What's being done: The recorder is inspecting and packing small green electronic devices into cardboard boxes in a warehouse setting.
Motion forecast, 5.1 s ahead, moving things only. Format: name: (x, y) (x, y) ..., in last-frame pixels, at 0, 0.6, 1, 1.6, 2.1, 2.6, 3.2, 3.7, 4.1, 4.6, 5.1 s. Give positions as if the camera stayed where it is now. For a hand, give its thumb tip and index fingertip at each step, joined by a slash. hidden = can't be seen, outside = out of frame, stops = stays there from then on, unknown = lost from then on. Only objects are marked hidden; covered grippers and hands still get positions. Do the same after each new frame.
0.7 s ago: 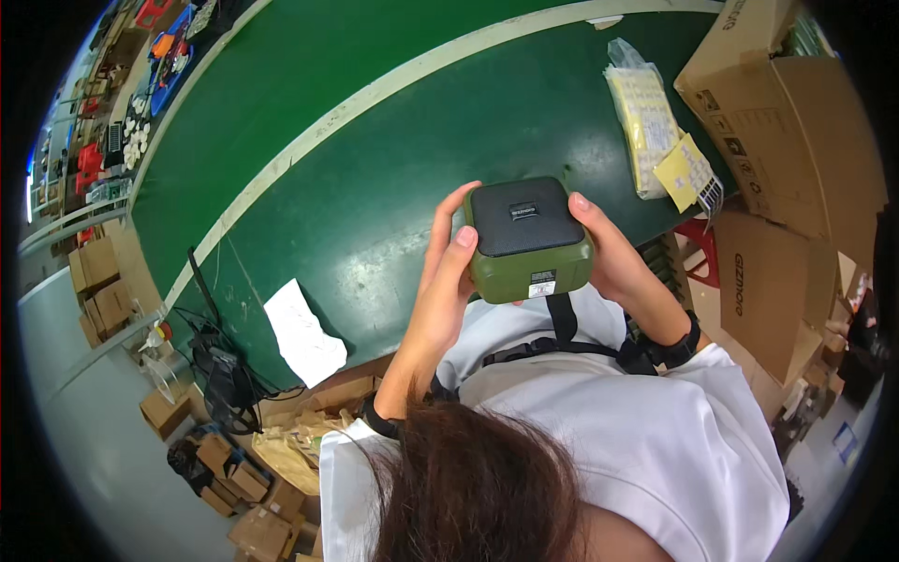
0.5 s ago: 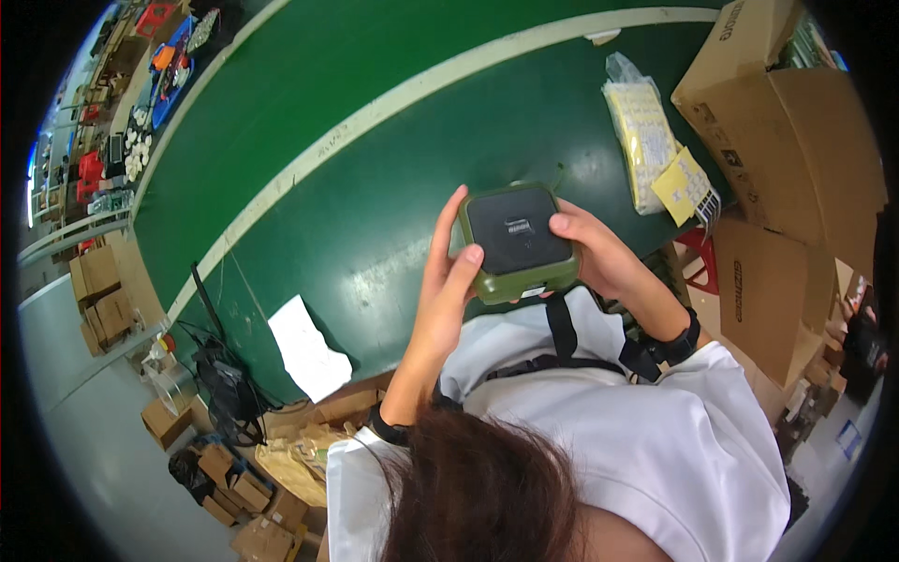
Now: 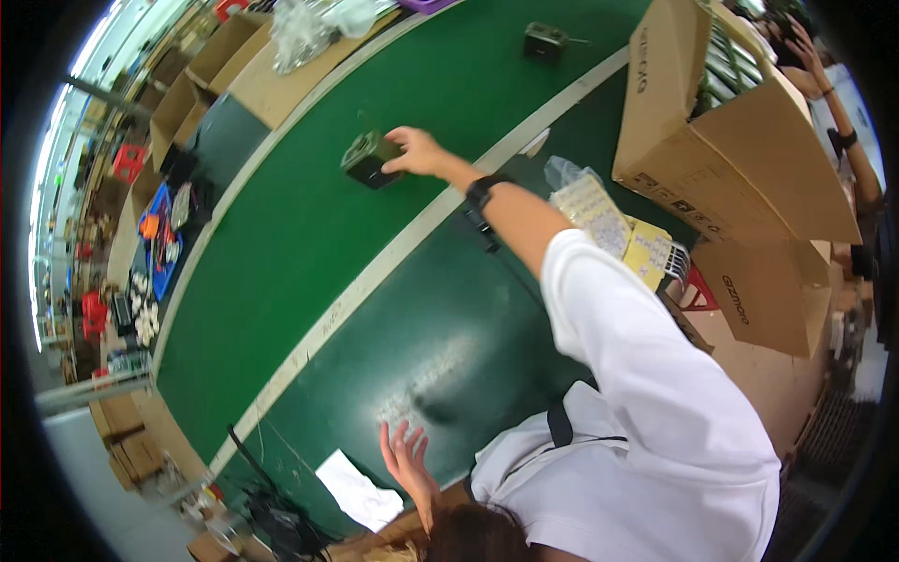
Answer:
green portable speaker: (371, 159) (506, 75) stops
green portable speaker: hidden hidden (593, 326) (593, 326) (593, 326) (595, 319) (581, 319) (593, 326) (593, 333) (588, 394) (497, 505)
pair of green portable speakers: hidden hidden (611, 341) (611, 341) (611, 341) (600, 339) (588, 340) (600, 342) (615, 350) (682, 386) (580, 343)
left hand: (402, 436)/(388, 419) (462, 393)/(460, 377) (550, 416)/(555, 413) (520, 438)/(522, 425) (604, 370)/(601, 355) (593, 335)/(599, 316) (583, 336)/(582, 321) (590, 339)/(591, 322) (591, 345)/(589, 328) (579, 387)/(575, 378) (489, 524)/(449, 490)
right hand: (390, 163)/(395, 133) (612, 389)/(587, 362) (640, 352)/(643, 351) (614, 344)/(616, 347) (618, 347)/(617, 348) (601, 344)/(616, 342) (587, 347)/(597, 342) (595, 353)/(605, 341) (613, 357)/(623, 350) (695, 403)/(671, 369) (597, 362)/(601, 311)

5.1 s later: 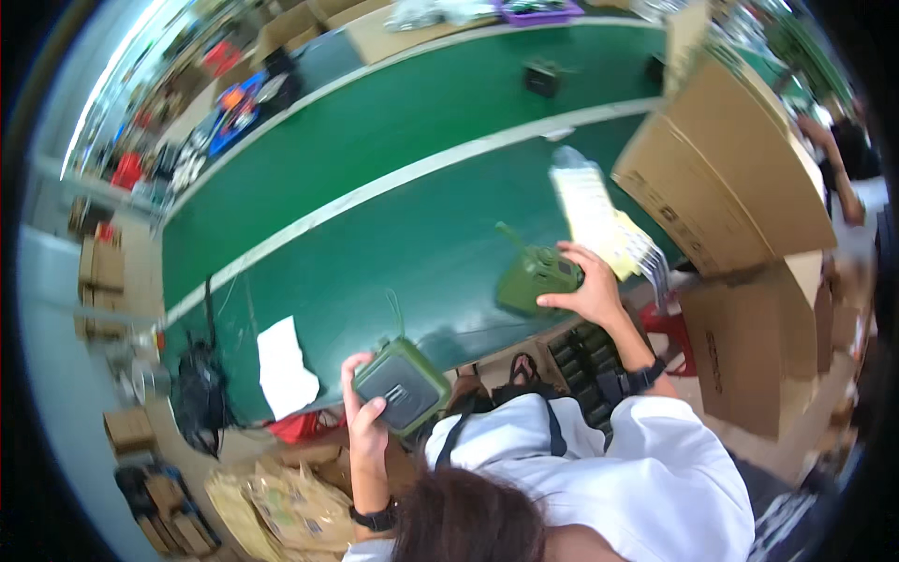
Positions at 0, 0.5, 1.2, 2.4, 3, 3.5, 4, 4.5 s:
green portable speaker: (402, 386) (336, 305) (414, 233) (541, 246) (552, 247) (546, 232) (524, 228) (507, 250)
pair of green portable speakers: (538, 278) (488, 227) (501, 215) stops
left hand: (385, 401)/(366, 355) (351, 334)/(333, 289) (431, 265)/(417, 220) (509, 259)/(503, 229) (495, 253)/(507, 219) (515, 256)/(512, 195) (495, 254)/(490, 199) (503, 279)/(492, 210)
right hand: (549, 300)/(564, 258) (502, 256)/(492, 202) (443, 271)/(447, 211) (510, 296)/(534, 228) (527, 302)/(549, 235) (541, 299)/(568, 213) (529, 288)/(545, 206) (529, 273)/(522, 260)

